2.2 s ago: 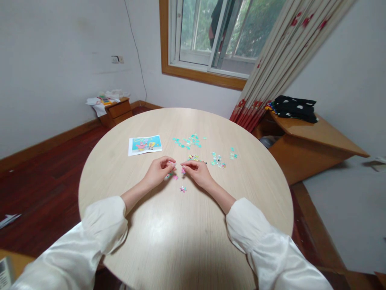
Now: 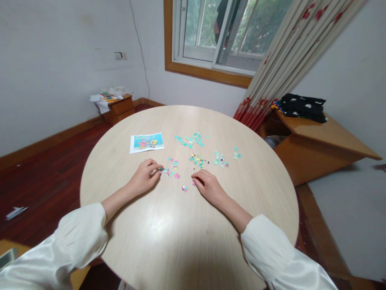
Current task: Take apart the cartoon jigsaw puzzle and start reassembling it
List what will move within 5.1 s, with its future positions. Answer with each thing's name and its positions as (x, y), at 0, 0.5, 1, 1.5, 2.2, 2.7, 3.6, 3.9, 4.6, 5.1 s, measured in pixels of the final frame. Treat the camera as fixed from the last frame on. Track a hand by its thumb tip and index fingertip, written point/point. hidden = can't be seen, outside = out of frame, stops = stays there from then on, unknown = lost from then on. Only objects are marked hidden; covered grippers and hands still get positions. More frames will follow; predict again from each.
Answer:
teal puzzle piece: (172, 173) (170, 173) (173, 175) (171, 178) (175, 178) (185, 176) (185, 185) stops
left hand: (160, 171)/(164, 169) (169, 174)/(171, 176) (171, 176)/(170, 178) (168, 182)/(169, 183) (181, 213)/(183, 198) stops
right hand: (194, 179)/(191, 180) (195, 178)/(191, 178) (172, 177)/(172, 174) (171, 181)/(171, 179) (175, 182)/(176, 180) (187, 178)/(186, 176) (187, 186)/(185, 185) (190, 192)/(183, 192) (191, 195)/(181, 189) (190, 195)/(181, 189)

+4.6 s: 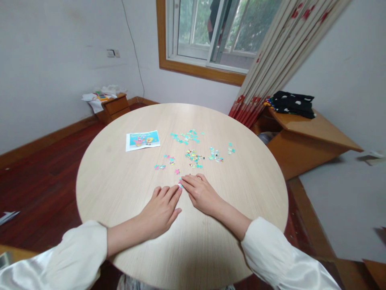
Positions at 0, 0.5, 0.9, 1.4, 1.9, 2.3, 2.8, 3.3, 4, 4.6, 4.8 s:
pink puzzle piece: hidden hidden hidden (190, 177) (197, 179) (200, 181) stops
teal puzzle piece: (180, 181) (181, 181) (181, 181) (192, 177) stops
left hand: (180, 207)/(183, 191) (180, 207)/(182, 192) (180, 207)/(182, 191) (180, 201)/(183, 188) (186, 198)/(189, 185) (182, 183)/(191, 178) (181, 189)/(192, 180) (168, 168)/(170, 167) (172, 169)/(174, 169) (154, 165)/(159, 162) (157, 165)/(161, 160)
right hand: (187, 189)/(177, 184) (186, 189)/(178, 184) (186, 187)/(178, 185) (199, 183)/(187, 176) (205, 187)/(194, 182) (209, 187)/(198, 181) (210, 186)/(199, 179) (215, 179)/(206, 173) (211, 181)/(203, 176) (210, 182)/(201, 179) (211, 181)/(202, 176)

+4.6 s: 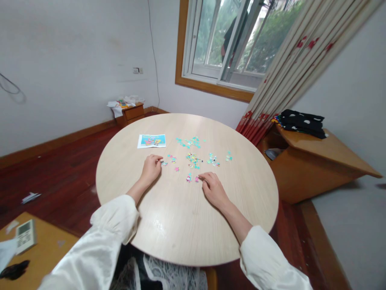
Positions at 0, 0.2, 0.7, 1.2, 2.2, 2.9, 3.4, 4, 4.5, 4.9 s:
left hand: (159, 161)/(163, 160) (161, 162)/(165, 158) (163, 166)/(167, 160) (164, 169)/(169, 164) (162, 178)/(161, 173) (163, 174)/(161, 170) (159, 175)/(162, 172) (161, 177)/(163, 176) (159, 177)/(164, 176) (161, 181)/(166, 181)
right hand: (205, 181)/(197, 178) (206, 180)/(198, 176) (205, 186)/(202, 175) (203, 186)/(200, 175) (198, 190)/(200, 179) (197, 190)/(200, 179) (198, 190)/(200, 180) (199, 192)/(198, 182) (188, 191)/(187, 181) (185, 198)/(183, 190)

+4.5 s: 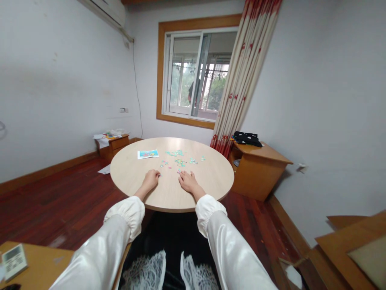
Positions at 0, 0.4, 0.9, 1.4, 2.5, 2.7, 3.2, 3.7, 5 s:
left hand: (157, 175)/(160, 176) (159, 177)/(162, 178) (163, 177)/(163, 177) (164, 175)/(165, 176) (164, 175)/(165, 176) (164, 174)/(164, 176) (164, 175)/(165, 176) (165, 176)/(165, 176) (164, 178)/(163, 178)

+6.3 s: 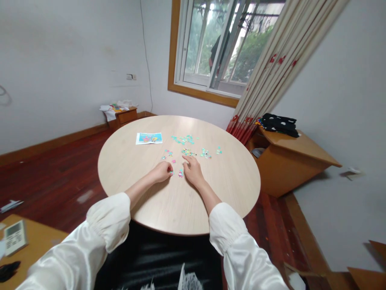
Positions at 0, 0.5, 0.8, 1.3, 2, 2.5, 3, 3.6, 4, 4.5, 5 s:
teal and pink puzzle piece: (171, 173) (172, 173) (170, 173) (172, 172) (179, 158) (183, 149) stops
left hand: (171, 174)/(172, 174) (169, 173)/(170, 172) (168, 173)/(170, 173) (173, 173)/(172, 174) (176, 159)/(178, 162) (184, 149)/(183, 149) (183, 147)/(181, 149) (183, 150)/(180, 151) stops
right hand: (185, 163)/(180, 156) (177, 172)/(174, 170) (171, 174)/(171, 174) (171, 173)/(171, 173) (178, 157)/(175, 161) (183, 149)/(183, 147) (183, 148)/(182, 148) (182, 151)/(182, 150) stops

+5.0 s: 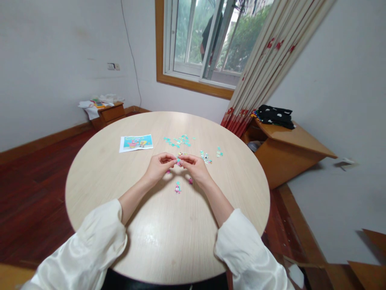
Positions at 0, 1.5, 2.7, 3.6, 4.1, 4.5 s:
teal and pink puzzle piece: (178, 162) (178, 161) (180, 170) stops
left hand: (180, 161)/(176, 161) (179, 161)/(175, 160) (171, 152)/(169, 158) (171, 154)/(170, 159) (171, 153)/(169, 159) (152, 146)/(153, 147)
right hand: (178, 162)/(177, 159) (181, 160)/(178, 159) (179, 170)/(177, 168) (178, 168)/(176, 166) (180, 169)/(178, 168) (182, 171)/(179, 170)

